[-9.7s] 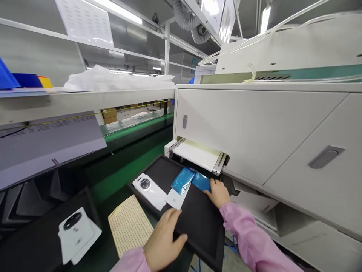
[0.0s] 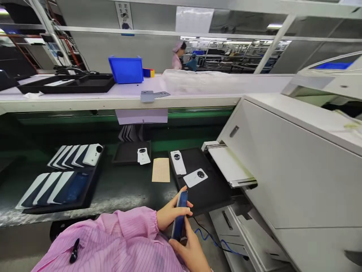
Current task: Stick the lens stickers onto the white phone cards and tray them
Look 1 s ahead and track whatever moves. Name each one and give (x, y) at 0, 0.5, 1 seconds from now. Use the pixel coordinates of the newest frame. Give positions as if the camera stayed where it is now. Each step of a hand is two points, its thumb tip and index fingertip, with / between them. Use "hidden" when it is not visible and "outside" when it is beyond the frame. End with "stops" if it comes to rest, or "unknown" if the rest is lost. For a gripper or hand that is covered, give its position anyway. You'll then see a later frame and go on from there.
stack of white phone cards with blue backs: (180, 215) (127, 188) (127, 190)
left hand: (188, 208)/(185, 189) (129, 173)/(132, 171) (124, 175)/(129, 171)
right hand: (172, 238)/(178, 213) (144, 185)/(148, 184) (142, 191)/(145, 190)

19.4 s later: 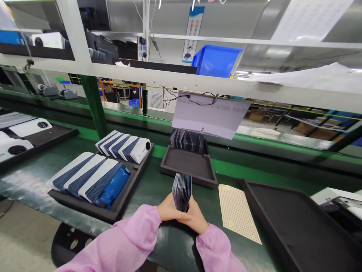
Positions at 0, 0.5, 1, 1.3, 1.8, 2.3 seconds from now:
stack of white phone cards with blue backs: (182, 192) (183, 206) (196, 213) (199, 212) (200, 208) (206, 207)
left hand: (191, 220)/(190, 196) (179, 209)/(196, 211) (193, 224)/(209, 217) (196, 221)/(208, 215) (192, 208)/(206, 211) (199, 228)/(207, 225)
right hand: (173, 214)/(178, 187) (197, 195)/(193, 186) (201, 198)/(196, 186) (206, 199)/(201, 185) (208, 198)/(204, 185) (210, 212)/(207, 188)

